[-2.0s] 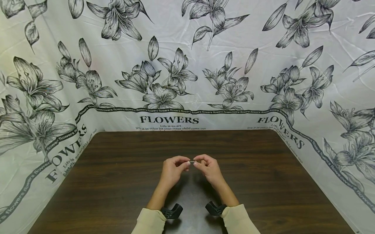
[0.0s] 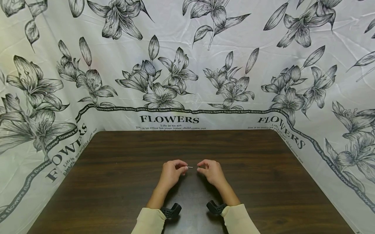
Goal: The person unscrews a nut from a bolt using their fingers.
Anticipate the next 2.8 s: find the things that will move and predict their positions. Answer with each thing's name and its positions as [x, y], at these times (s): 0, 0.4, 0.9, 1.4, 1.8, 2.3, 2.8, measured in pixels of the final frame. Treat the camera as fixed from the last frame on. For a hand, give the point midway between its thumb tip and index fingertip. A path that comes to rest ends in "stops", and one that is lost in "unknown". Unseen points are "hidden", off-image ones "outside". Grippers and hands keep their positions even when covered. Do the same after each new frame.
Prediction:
small metal nut: [197, 167] [199, 169] [199, 170] [199, 171] [207, 173] [206, 172] [204, 171]
right hand: [193, 169] [194, 170] [194, 173] [194, 172] [203, 172] stops

